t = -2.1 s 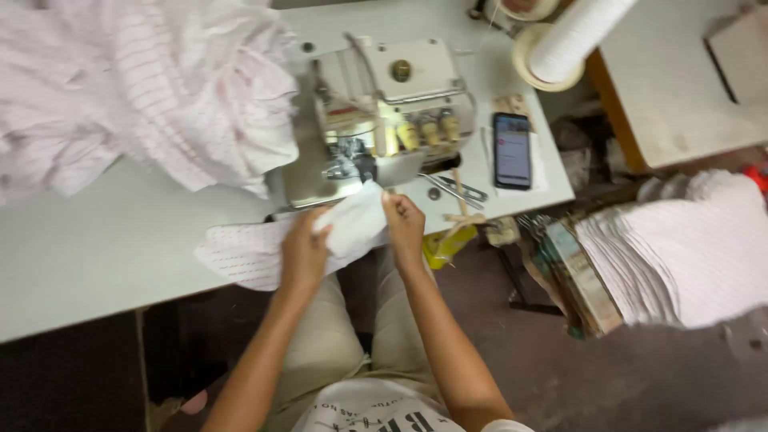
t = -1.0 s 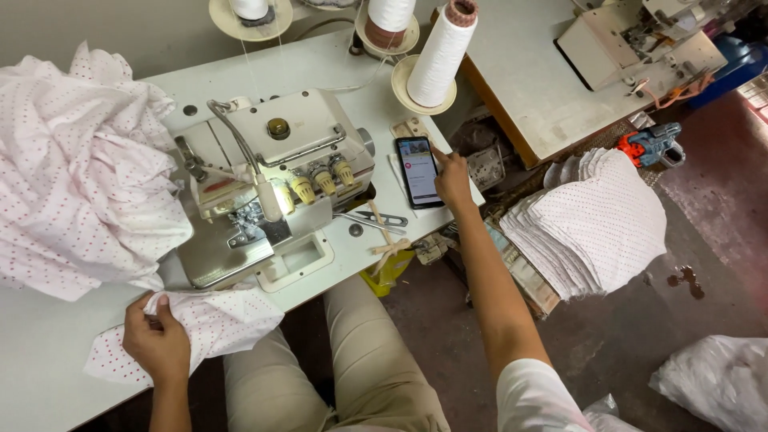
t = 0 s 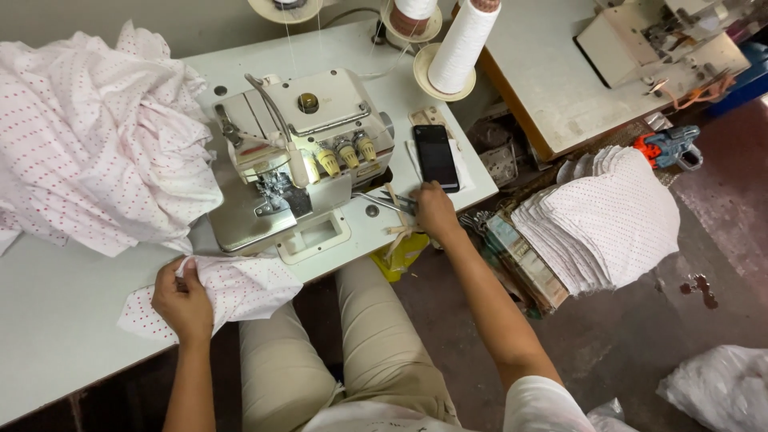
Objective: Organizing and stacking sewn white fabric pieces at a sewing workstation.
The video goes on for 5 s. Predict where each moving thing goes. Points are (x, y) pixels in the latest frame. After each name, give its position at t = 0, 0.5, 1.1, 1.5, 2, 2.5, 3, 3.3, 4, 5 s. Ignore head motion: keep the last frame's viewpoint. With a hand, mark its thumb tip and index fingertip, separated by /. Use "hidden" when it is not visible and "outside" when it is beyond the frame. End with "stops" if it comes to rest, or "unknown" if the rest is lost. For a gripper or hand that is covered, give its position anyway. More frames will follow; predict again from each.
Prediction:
metal thread snips: (406, 203) (426, 224) (396, 343) (353, 348) (292, 329) (365, 335) (435, 341) (475, 358) outside outside
heap of dotted white fabric: (102, 142) (102, 142) (102, 142) (102, 142) (102, 142) (12, 175) outside outside (233, 330) (233, 330)
dotted white fabric piece: (222, 292) (213, 307) (216, 303) (212, 303) (177, 333) (212, 312) (354, 364) (392, 363) (543, 410) (508, 336)
dotted white fabric piece: hidden hidden hidden hidden hidden hidden hidden hidden (451, 354) (487, 373)
left hand: (189, 260)/(185, 261) (182, 275)/(180, 272) (185, 265)/(182, 264) (198, 277)/(196, 271) (178, 228)/(203, 218) (159, 92)/(133, 89) (85, 174)/(75, 170) (156, 270)/(110, 224) (397, 348)/(387, 286) (392, 362)/(404, 353)
right hand: (419, 205)/(413, 200) (435, 245)/(434, 239) (376, 330)/(387, 357) (337, 338)/(331, 340) (257, 330)/(259, 328) (308, 328)/(317, 316) (398, 344)/(396, 348) (441, 353)/(438, 346) (583, 421)/(582, 424) (576, 417)/(579, 412)

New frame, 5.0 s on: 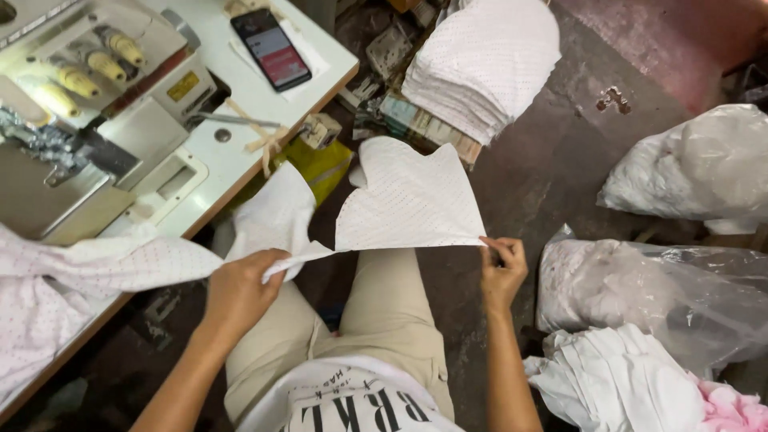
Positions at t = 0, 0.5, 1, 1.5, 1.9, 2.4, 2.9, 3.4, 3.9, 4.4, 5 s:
metal thread snips: (497, 258) (431, 279) (347, 305) (497, 198) (471, 265) (416, 278) (346, 295) (384, 225) (489, 175) (482, 257) (348, 279)
dotted white fabric piece: (408, 202) (382, 235) (373, 254) (373, 254) (373, 254) hidden hidden hidden hidden hidden hidden
dotted white fabric piece: (274, 222) (261, 283) (273, 314) (397, 232) (400, 207) (374, 232) (356, 257) (356, 257) (356, 257) (356, 257) hidden
dotted white fabric piece: (138, 264) (138, 264) (138, 264) (279, 213) (226, 261) (239, 293) (261, 309) (294, 235) (381, 230) (394, 200) (351, 230)
dotted white fabric piece: hidden hidden hidden hidden (131, 283) (131, 283) (131, 283) (177, 312) (224, 266) (300, 248) (300, 302)
left hand: (280, 270)/(289, 257) (308, 314)/(308, 312) (314, 335)/(318, 317) (253, 240)/(245, 225) (289, 282)/(286, 274) (300, 306)/(299, 302) (289, 265)/(279, 288) (161, 310)/(128, 332) (238, 198)/(226, 184) (296, 283)/(292, 282) (318, 326)/(317, 334)
right hand: (484, 244)/(484, 238) (394, 279)/(393, 270) (328, 330)/(320, 313) (471, 186)/(478, 189) (456, 257)/(456, 251) (343, 286)/(343, 282) (325, 295)/(315, 276) (360, 235)/(350, 210) (477, 167)/(470, 157) (470, 248)/(468, 239) (344, 283)/(339, 279)

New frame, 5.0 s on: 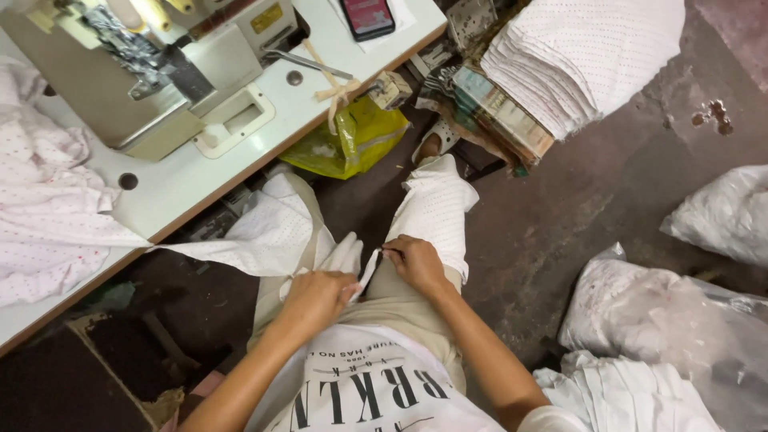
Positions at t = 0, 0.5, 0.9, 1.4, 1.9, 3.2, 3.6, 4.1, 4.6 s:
metal thread snips: (390, 252) (540, 240) (581, 250) (508, 267) (425, 285) (398, 251) (475, 269) (567, 242) (437, 260)
dotted white fabric piece: (342, 264) (428, 269) (495, 169) (430, 211) (412, 210) hidden hidden hidden hidden
dotted white fabric piece: (258, 234) (297, 261) (388, 168) (324, 233) (327, 283) (399, 204) (399, 204) (399, 204) hidden
dotted white fabric piece: hidden hidden (220, 184) (220, 184) (220, 184) (301, 224) (349, 279) (469, 166) (424, 203)
dotted white fabric piece: hidden hidden hidden hidden hidden (168, 246) (187, 271) (311, 202) (296, 241)
left hand: (355, 292)/(352, 299) (292, 254)/(285, 254) (357, 195)/(339, 203) (351, 270)/(347, 276) (350, 307)/(349, 303) (351, 278)/(354, 274) (272, 249)/(251, 257) (327, 219)/(319, 219) (342, 269)/(341, 273)
right hand: (386, 256)/(381, 250) (496, 243)/(509, 243) (552, 226)/(561, 223) (447, 258)/(448, 249) (401, 309)/(412, 300) (381, 251)/(378, 247) (437, 295)/(445, 278) (546, 226)/(554, 222) (422, 254)/(424, 245)

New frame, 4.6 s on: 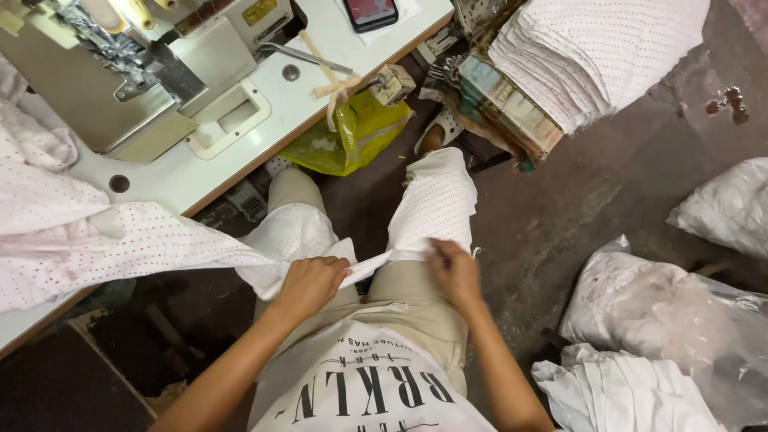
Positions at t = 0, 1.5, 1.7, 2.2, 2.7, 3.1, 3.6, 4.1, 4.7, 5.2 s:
metal thread snips: (443, 259) (480, 268) (400, 258) (480, 284) (579, 251) (483, 261) (403, 267) (475, 186) (540, 248) (366, 275)
dotted white fabric piece: (298, 244) (420, 231) (420, 231) (420, 231) (420, 231) hidden hidden hidden hidden hidden
dotted white fabric piece: (174, 240) (300, 248) (343, 257) (377, 295) (482, 180) (422, 231) stops
dotted white fabric piece: hidden (148, 232) (148, 232) (199, 273) (319, 234) (336, 264) (349, 290) (363, 225) (393, 225) (323, 264)
dotted white fabric piece: hidden hidden hidden hidden hidden (236, 256) (236, 256) (216, 265) (252, 223) (261, 309)
left hand: (346, 271)/(344, 274) (348, 270)/(344, 265) (351, 271)/(354, 271) (237, 293)/(191, 288) (292, 254)/(298, 232) (331, 281)/(324, 269) (343, 277)/(341, 282) (263, 202)/(242, 229) (235, 296)/(251, 284) (290, 318)/(308, 307)
right hand: (428, 254)/(430, 243) (467, 262)/(476, 259) (393, 256)/(390, 249) (449, 300)/(452, 295) (544, 230)/(556, 220) (469, 254)/(477, 249) (376, 279)/(375, 237) (445, 191)/(450, 211) (495, 244)/(497, 241) (334, 295)/(332, 268)

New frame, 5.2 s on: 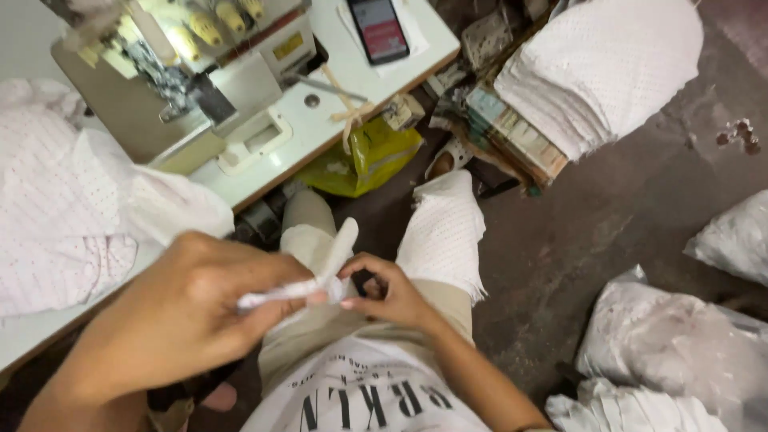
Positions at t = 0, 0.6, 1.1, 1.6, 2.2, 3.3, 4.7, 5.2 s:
metal thread snips: (376, 287) (554, 282) (559, 271) (471, 287) (456, 316) (625, 255) (440, 323) (614, 269)
dotted white fabric piece: (336, 270) (442, 303) (483, 190) (443, 232) (441, 224) (441, 224) hidden hidden
dotted white fabric piece: (282, 292) (338, 216) (368, 189) (354, 239) (357, 309) (509, 296) (421, 237) (421, 237)
dotted white fabric piece: hidden hidden (224, 228) (224, 228) (224, 228) (334, 289) (335, 313) (494, 201)
dotted white fabric piece: hidden hidden hidden hidden hidden (194, 225) (194, 225) (330, 227)
left hand: (306, 302)/(322, 295) (294, 158)/(287, 150) (352, 232)/(354, 228) (357, 293)/(354, 298) (297, 305)/(294, 309) (318, 259)/(324, 254) (329, 324)/(323, 319) (320, 241)/(327, 227)
right hand: (344, 305)/(343, 278) (527, 272)/(523, 276) (547, 257)/(547, 251) (456, 282)/(457, 270) (427, 344)/(433, 337) (608, 245)/(610, 243) (425, 351)/(425, 342) (579, 243)/(591, 234)

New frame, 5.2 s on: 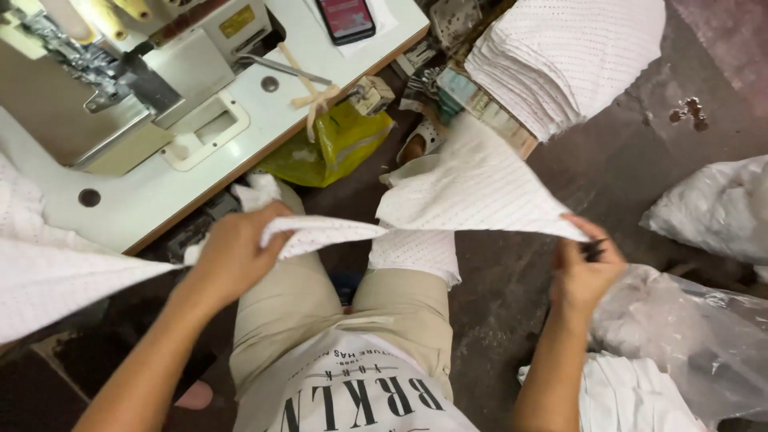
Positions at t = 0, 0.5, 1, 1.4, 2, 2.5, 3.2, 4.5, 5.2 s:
metal thread snips: (590, 250) (457, 264) (367, 287) (452, 188) (627, 268) (560, 233) (380, 259) (511, 265) (392, 253)
dotted white fabric piece: (474, 186) (414, 218) (426, 233) (426, 233) (426, 233) (426, 233) hidden hidden hidden
dotted white fabric piece: (300, 228) (304, 260) (301, 291) (337, 237) (491, 303) (475, 172) (428, 235) (428, 235) hidden
dotted white fabric piece: (78, 278) (78, 278) (78, 278) (188, 271) (234, 300) (320, 189) (284, 253) (455, 187) (417, 214)
dotted white fabric piece: hidden hidden hidden hidden hidden (142, 249) (142, 249) (304, 243) (287, 267)
left hand: (290, 237)/(297, 220) (317, 274)/(320, 271) (328, 269)/(331, 267) (192, 230)/(177, 258) (201, 270)/(226, 258) (302, 231)/(312, 221) (327, 298)/(321, 310) (326, 262)/(320, 256) (328, 274)/(326, 279)
right hand: (556, 224)/(568, 216) (444, 261)/(445, 251) (341, 299)/(338, 257) (420, 185)/(417, 158) (584, 273)/(584, 261) (534, 213)/(543, 214) (372, 259)/(367, 254) (490, 257)/(495, 252) (374, 262)/(368, 246)

